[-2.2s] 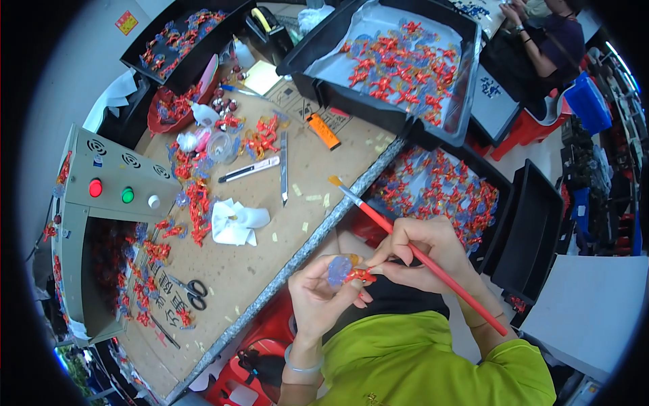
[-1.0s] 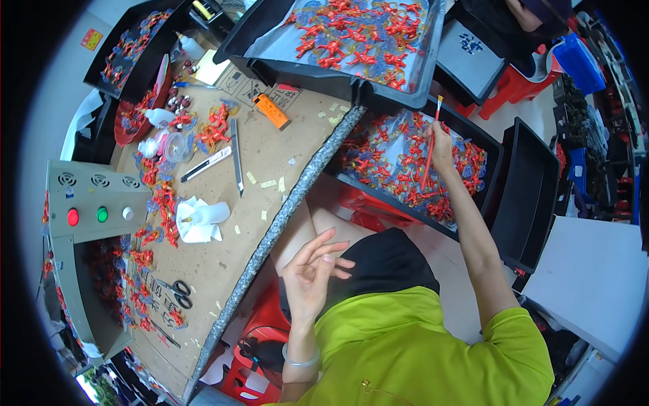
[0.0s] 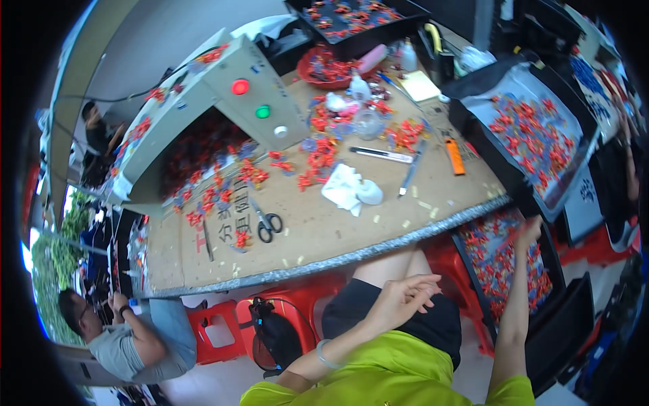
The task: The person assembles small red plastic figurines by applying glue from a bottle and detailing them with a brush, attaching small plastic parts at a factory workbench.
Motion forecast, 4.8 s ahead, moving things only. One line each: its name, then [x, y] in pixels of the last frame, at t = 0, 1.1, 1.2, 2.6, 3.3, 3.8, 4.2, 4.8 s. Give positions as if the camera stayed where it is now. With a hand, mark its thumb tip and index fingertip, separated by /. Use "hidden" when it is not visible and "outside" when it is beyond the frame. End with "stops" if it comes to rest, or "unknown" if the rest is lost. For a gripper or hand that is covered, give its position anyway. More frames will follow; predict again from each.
red-handled paintbrush: hidden [481, 239] [481, 240] [416, 65] [465, 207] [479, 159] [432, 214] [451, 232]
red figurine with blue base: hidden [381, 227] [382, 227] [322, 220] [358, 234] [364, 235] [375, 236] [394, 226]
left hand: [433, 291]/[442, 277] [394, 250]/[370, 206] [394, 250]/[369, 206] [322, 233]/[313, 207] [358, 244]/[349, 216] [353, 244]/[361, 219] [363, 236]/[390, 225] [386, 228]/[394, 209]
right hand: [530, 221]/[537, 216] [459, 241]/[445, 224] [451, 241]/[441, 227] [369, 94]/[367, 96] [407, 220]/[406, 218] [430, 178]/[425, 180] [399, 222]/[402, 211] [416, 225]/[426, 218]

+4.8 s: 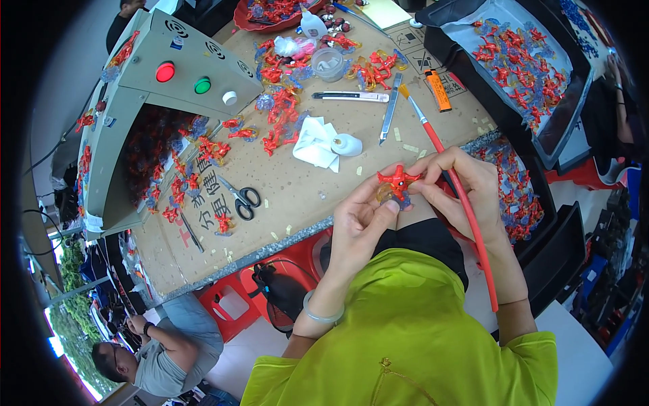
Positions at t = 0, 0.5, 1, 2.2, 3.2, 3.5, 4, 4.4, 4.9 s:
red-handled paintbrush: [461, 193] [479, 262] [498, 249] [461, 211] [494, 191] [503, 205] [531, 264] [568, 256] [565, 233]
red figurine with blue base: [398, 187] [381, 181] [382, 182] [395, 188] hidden hidden hidden hidden hidden
red figurine with blue base: hidden hidden hidden hidden hidden hidden hidden [485, 223] [439, 183]
left hand: [389, 192]/[393, 163] [377, 184]/[393, 170] [375, 189]/[391, 173] [382, 194]/[396, 185] [440, 196]/[443, 180] [459, 198]/[465, 189] [494, 242]/[511, 227] [481, 238]/[484, 216] [441, 198]/[434, 175]
right hand: [421, 184]/[433, 177] [418, 258]/[424, 204] [431, 255]/[435, 206] [420, 187]/[443, 189] [503, 177]/[508, 180] [515, 188]/[515, 192] [518, 237]/[531, 246] [556, 228]/[545, 212] [503, 211]/[501, 200]

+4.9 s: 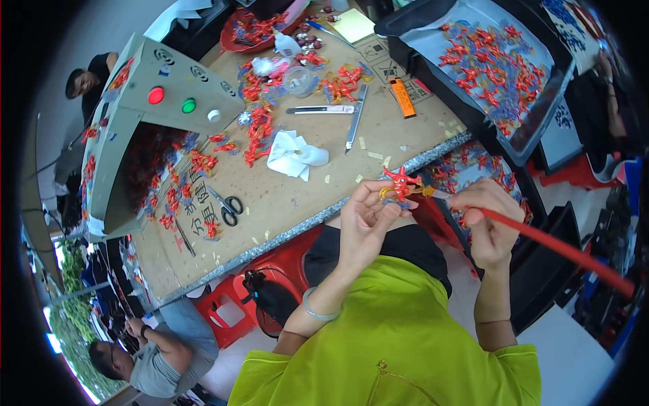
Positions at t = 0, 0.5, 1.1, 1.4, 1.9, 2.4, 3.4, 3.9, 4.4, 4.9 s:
red-handled paintbrush: [532, 232] [529, 198] [546, 191] [473, 237] [488, 225] [480, 214] [526, 230] [495, 230] [490, 227] [552, 180]
red figurine with blue base: [400, 188] [416, 197] [415, 203] [417, 200] [407, 194] [425, 206] [416, 198] [415, 198] [418, 200] [420, 207]
left hand: [400, 202]/[395, 180] [411, 211]/[409, 190] [403, 214]/[410, 198] [402, 209]/[412, 195] [391, 207]/[402, 188] [407, 208]/[421, 187] [425, 225]/[400, 176] [419, 224]/[399, 179] [418, 222]/[401, 181] [421, 228]/[408, 183]
right hand: [459, 212]/[458, 201] [467, 183]/[456, 183] [482, 168]/[479, 167] [441, 198]/[447, 193] [454, 189]/[458, 183] [439, 194]/[455, 192] [451, 222]/[450, 217] [458, 195]/[463, 183] [450, 196]/[453, 185] [490, 182]/[481, 186]

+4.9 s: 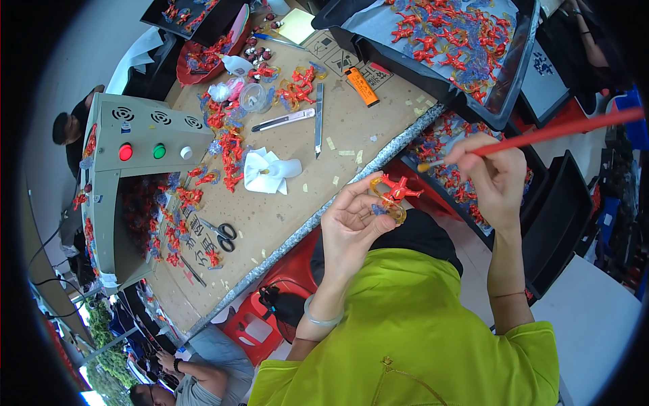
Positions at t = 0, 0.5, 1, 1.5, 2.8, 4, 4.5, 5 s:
red-handled paintbrush: [532, 136] [530, 165] [503, 210] [467, 171] [520, 225] [466, 229] [471, 214] [512, 210]
red figurine with blue base: hidden hidden hidden hidden [411, 188] [412, 194] [400, 193] [384, 195]
left hand: [398, 220]/[377, 175] [410, 229]/[382, 177] [479, 45]/outside [419, 190]/[416, 168] [413, 209]/[405, 183] [409, 213]/[404, 190] [398, 212]/[396, 185] [383, 208]/[378, 197]
right hand: [460, 155]/[452, 161] [447, 158]/[443, 160] [496, 170]/[498, 169] [485, 147]/[481, 152] [445, 208]/[443, 193] [426, 199]/[434, 192] [431, 189]/[443, 186] [427, 210]/[422, 201]

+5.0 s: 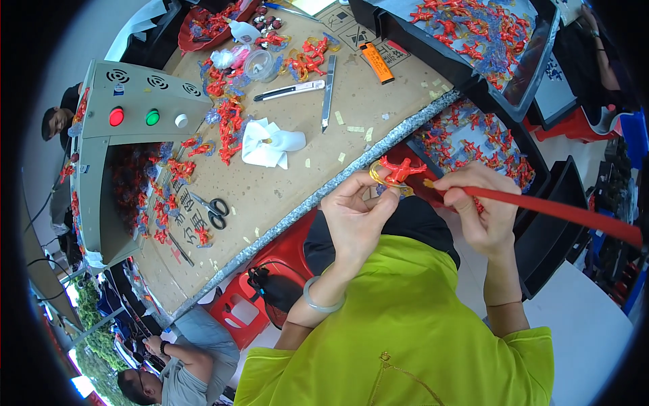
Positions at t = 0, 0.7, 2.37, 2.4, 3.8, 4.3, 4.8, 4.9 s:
red-handled paintbrush: [532, 203] [526, 202] [486, 207] [482, 210] [521, 176] [592, 187] [464, 176] [449, 166]
red figurine with blue base: [396, 176] [394, 178] [391, 154] [389, 154] [393, 171] [416, 128] hidden hidden
left hand: [394, 190]/[390, 177] [388, 191]/[384, 180] [401, 175]/[370, 125] [399, 175]/[363, 123] [380, 176]/[404, 166] [417, 133]/[429, 118] [450, 62]/[426, 32] [429, 110]/[415, 77]
right hand: [445, 195]/[442, 184] [453, 176]/[449, 171] [426, 151]/[449, 160] [423, 155]/[447, 164] [436, 175]/[434, 177] [564, 152]/[548, 143] [456, 143]/[465, 138] [444, 136]/[451, 130]

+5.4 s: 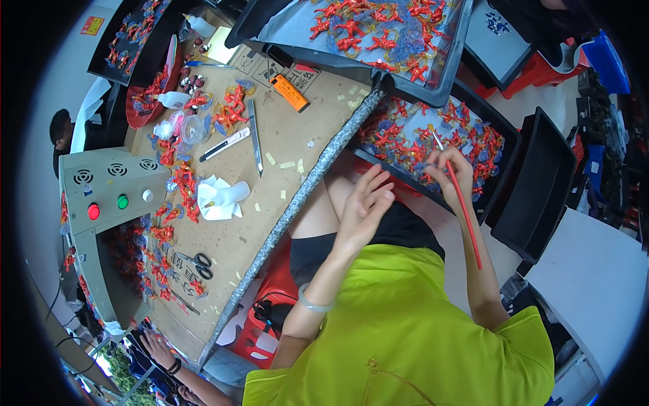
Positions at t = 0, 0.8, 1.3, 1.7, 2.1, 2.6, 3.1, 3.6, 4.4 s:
red-handled paintbrush: [460, 198] [486, 208] [478, 182] [471, 171] [403, 233] [418, 225] [427, 198] [452, 152] [453, 257]
red figurine with blue base: [427, 173] [346, 199] [336, 199] [330, 200] [337, 203] [338, 204] [330, 194] [332, 195] [329, 207]
left hand: [388, 189]/[381, 168] [347, 219]/[339, 180] [350, 221]/[332, 180] [342, 225]/[326, 180] [359, 215]/[328, 181] [364, 216]/[324, 183] [342, 215]/[323, 180] [347, 215]/[323, 187] [339, 221]/[311, 194]
right hand: [428, 170]/[440, 169] [383, 213]/[380, 196] [374, 198]/[371, 195] [380, 192]/[376, 187] [346, 211]/[363, 196] [358, 197]/[378, 192] [380, 165]/[364, 145] [370, 174]/[361, 177] [340, 267]/[347, 231]

